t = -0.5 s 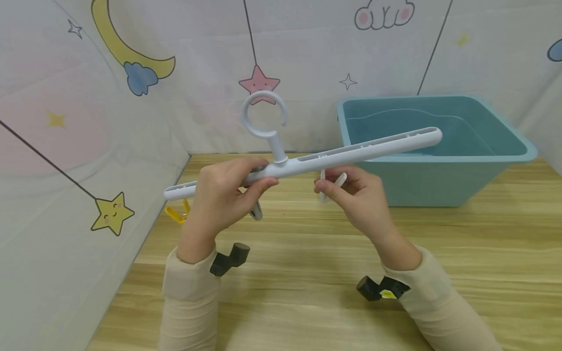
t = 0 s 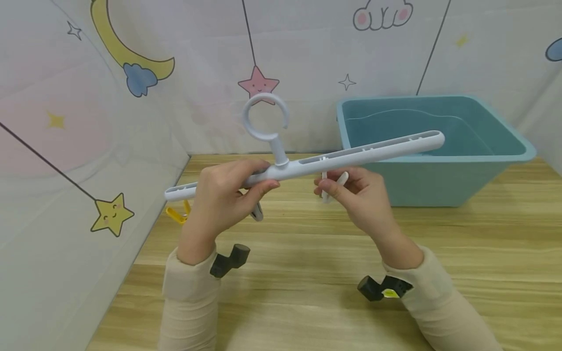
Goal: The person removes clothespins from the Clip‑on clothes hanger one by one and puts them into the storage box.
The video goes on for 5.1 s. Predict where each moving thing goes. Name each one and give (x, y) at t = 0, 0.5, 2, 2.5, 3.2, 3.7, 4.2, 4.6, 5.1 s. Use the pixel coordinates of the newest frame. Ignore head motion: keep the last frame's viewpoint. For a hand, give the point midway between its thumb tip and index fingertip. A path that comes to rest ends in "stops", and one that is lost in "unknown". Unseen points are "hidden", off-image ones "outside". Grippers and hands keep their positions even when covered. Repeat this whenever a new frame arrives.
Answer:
white clip-on clothes hanger: (283, 171) (284, 172) (298, 189) (306, 198) (300, 195) (293, 187) (279, 177) stops
white clothespin: (330, 187) (333, 190) (344, 213) (350, 222) (346, 221) (344, 214) (355, 196) (378, 185) (398, 146)
yellow clothespin: (178, 214) (178, 214) (188, 214) (198, 213) (197, 207) (190, 208) (180, 208) stops
left hand: (268, 178) (268, 179) (281, 195) (288, 201) (284, 199) (277, 193) (265, 184) stops
right hand: (314, 181) (320, 185) (340, 208) (348, 220) (344, 215) (339, 210) (346, 201) (366, 178) (384, 149)

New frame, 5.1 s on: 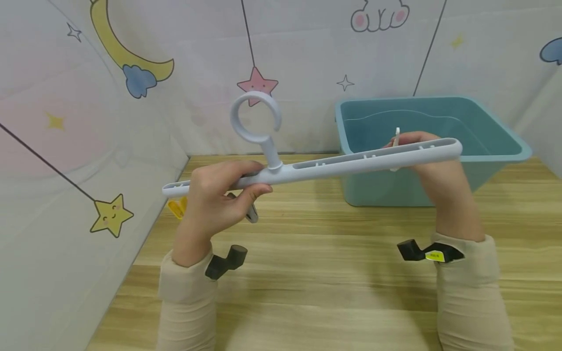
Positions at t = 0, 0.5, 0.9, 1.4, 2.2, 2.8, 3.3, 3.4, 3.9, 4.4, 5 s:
white clip-on clothes hanger: (276, 174) (277, 173) (277, 172) (277, 172) (282, 174) (284, 175) (289, 177) (292, 179) (304, 185) (314, 191) (322, 196)
white clothespin: (396, 145) (415, 133) (413, 132) (406, 137) (398, 144) hidden hidden hidden hidden hidden hidden
yellow clothespin: (177, 209) (176, 209) (176, 209) (177, 209) (181, 211) (182, 212) (186, 212) (187, 212) (196, 212) (206, 215) (212, 218)
left hand: (262, 181) (262, 180) (262, 180) (263, 179) (268, 181) (270, 180) (275, 182) (277, 183) (289, 188) (298, 194) (305, 198)
right hand: (381, 148) (400, 133) (403, 133) (397, 140) (392, 143) (426, 130) (450, 127) (445, 131) (392, 156) (346, 181) (326, 191)

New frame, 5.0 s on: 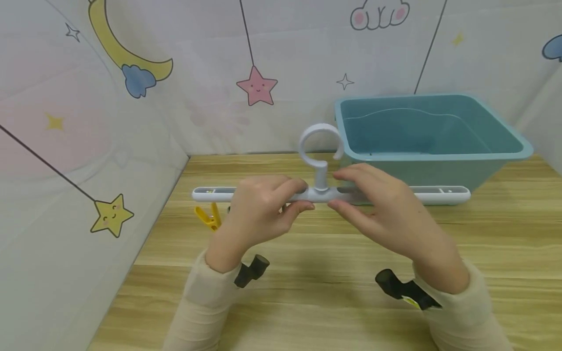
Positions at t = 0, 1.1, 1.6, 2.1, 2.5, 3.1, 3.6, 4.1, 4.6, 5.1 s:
white clip-on clothes hanger: (321, 195) (328, 199) (328, 199) (345, 188) (367, 178) (391, 171) (402, 169) (406, 169) stops
yellow clothespin: (210, 217) (215, 220) (217, 219) (234, 202) (248, 189) (267, 180) (273, 177) stops
teal clothespin: (229, 209) (235, 212) (252, 207) (268, 202) (282, 195) (299, 186) (307, 182) (308, 183) stops
left hand: (304, 197) (310, 201) (310, 201) (293, 184) (263, 165) (249, 152) (256, 153) (271, 157) (279, 165) (279, 167)
right hand: (325, 190) (323, 203) (323, 201) (337, 191) (361, 182) (385, 174) (396, 173) (399, 173) (402, 173) unknown

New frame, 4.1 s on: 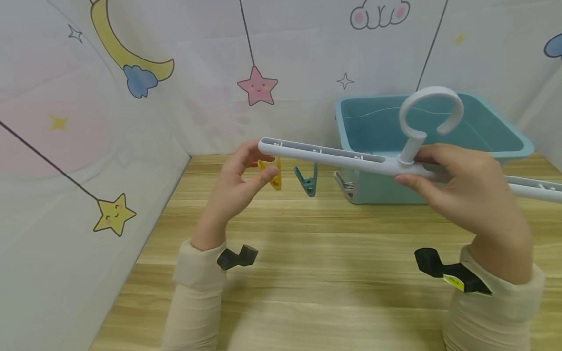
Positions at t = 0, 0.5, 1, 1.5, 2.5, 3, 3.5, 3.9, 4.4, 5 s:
yellow clothespin: (273, 176) (276, 177) (276, 177) (271, 176) (264, 171) (265, 169) (262, 167) (263, 168) (266, 171) (260, 171)
left hand: (271, 157) (280, 164) (279, 167) (278, 168) (274, 166) (277, 166) (275, 161) (274, 159) (271, 158) (263, 156)

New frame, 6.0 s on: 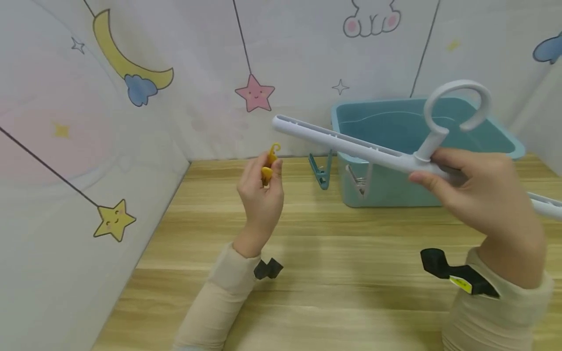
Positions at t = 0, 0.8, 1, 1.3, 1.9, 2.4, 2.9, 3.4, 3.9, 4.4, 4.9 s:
white clip-on clothes hanger: (420, 166) (440, 167) (441, 167) (441, 168) (432, 172) (428, 173) (429, 174) (427, 173) (434, 171) stops
yellow clothespin: (268, 170) (298, 143) (306, 141) (316, 141) (354, 133) (372, 138) (373, 141) hidden hidden hidden hidden
teal clothespin: (321, 174) (336, 173) (336, 173) (337, 175) (330, 182) stops
left hand: (275, 158) (306, 140) (314, 137) (322, 138) (355, 133) (372, 137) (370, 142) (345, 134) (313, 142) (302, 150) (307, 156)
right hand: (411, 173) (425, 170) (426, 171) (428, 172) (418, 177) (415, 180) (416, 180) (415, 179) (420, 177) stops

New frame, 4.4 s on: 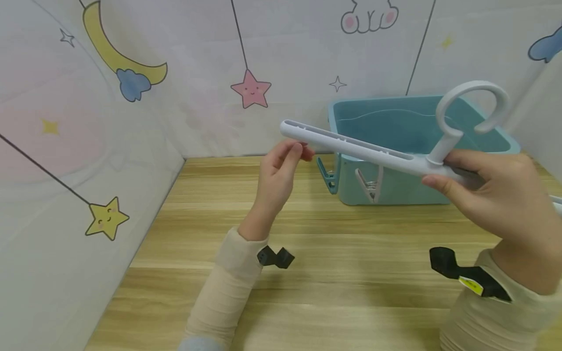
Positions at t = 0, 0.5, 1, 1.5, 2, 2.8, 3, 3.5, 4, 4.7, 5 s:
white clip-on clothes hanger: (433, 168) (430, 168) (427, 169) (420, 171) (418, 172) (414, 175) (414, 175) (414, 176) (413, 176) (405, 177) (404, 175)
teal clothespin: (330, 177) (329, 179) (328, 182) (324, 184) (323, 186) (316, 184) (314, 183) (310, 180) (306, 174) stops
left hand: (300, 148) (305, 153) (321, 163) (326, 167) (324, 173) (318, 173) (318, 173) (319, 173) (317, 173) (313, 170) (314, 167)
right hand: (419, 174) (418, 174) (415, 176) (409, 178) (407, 179) (403, 184) (403, 186) (402, 185) (401, 185) (400, 191) (399, 190)

